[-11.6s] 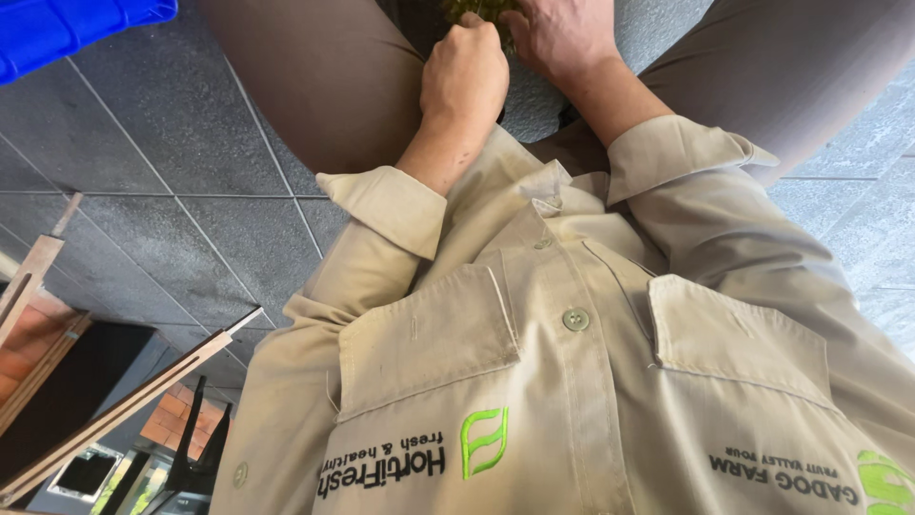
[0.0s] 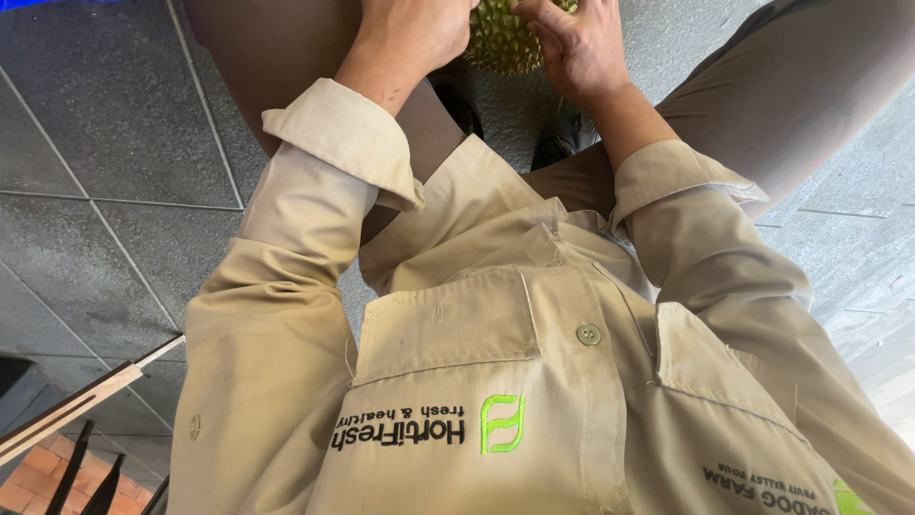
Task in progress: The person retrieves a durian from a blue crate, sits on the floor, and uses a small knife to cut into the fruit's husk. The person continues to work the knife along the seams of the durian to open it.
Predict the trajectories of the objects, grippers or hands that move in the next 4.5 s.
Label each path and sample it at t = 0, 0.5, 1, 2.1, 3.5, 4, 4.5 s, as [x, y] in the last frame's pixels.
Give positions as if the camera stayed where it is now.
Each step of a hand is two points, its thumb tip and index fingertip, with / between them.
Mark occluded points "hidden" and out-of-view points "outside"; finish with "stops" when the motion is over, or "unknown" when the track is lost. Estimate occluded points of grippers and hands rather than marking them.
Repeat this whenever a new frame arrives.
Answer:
spiky green durian: [510, 26] [504, 23] [502, 25] [504, 28] [527, 19] [534, 7] outside
small knife: hidden hidden [474, 5] [485, 8] outside outside outside
right hand: [545, 25]/[524, 15] [551, 31]/[517, 14] [550, 44]/[518, 22] [549, 42]/[516, 24] [561, 22]/[543, 0] unknown

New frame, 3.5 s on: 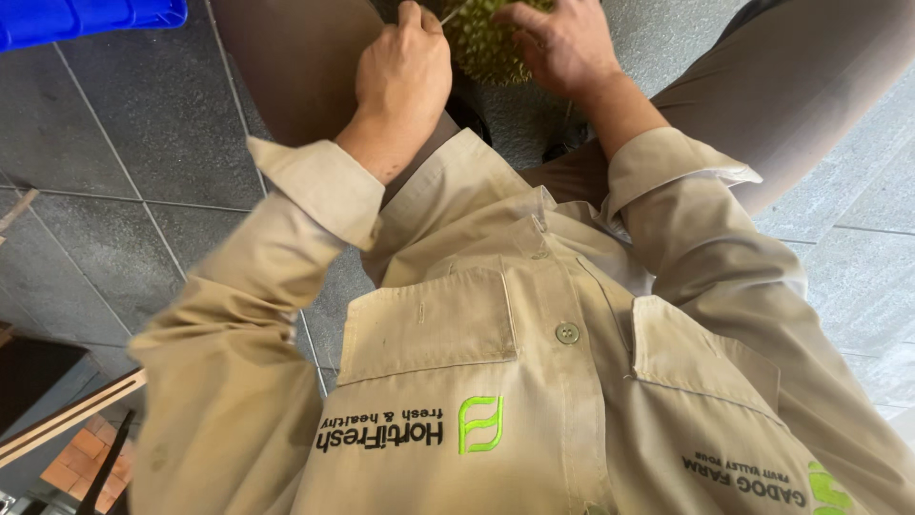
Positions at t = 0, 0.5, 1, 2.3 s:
spiky green durian: [493, 34] [499, 23] [506, 12] [518, 40]
small knife: [448, 17] outside outside hidden
left hand: [424, 52]/[423, 36] [464, 36]/outside [455, 5]/outside [500, 10]/[494, 14]

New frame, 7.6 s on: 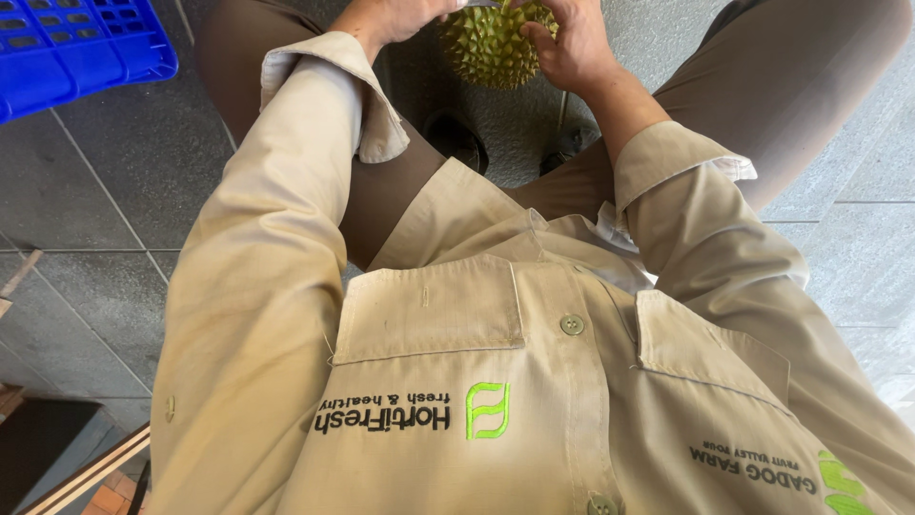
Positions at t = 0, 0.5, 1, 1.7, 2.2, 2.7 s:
spiky green durian: [495, 37] [492, 35] [489, 33] [490, 32] [493, 31] [494, 15]
small knife: [472, 3] [466, 6] [456, 8] [460, 18] hidden hidden
left hand: outside/[443, 14] [452, 4]/[436, 11] [447, 9]/[430, 7] [436, 24]/[435, 31] [451, 41]/[444, 38] [469, 47]/[456, 40]

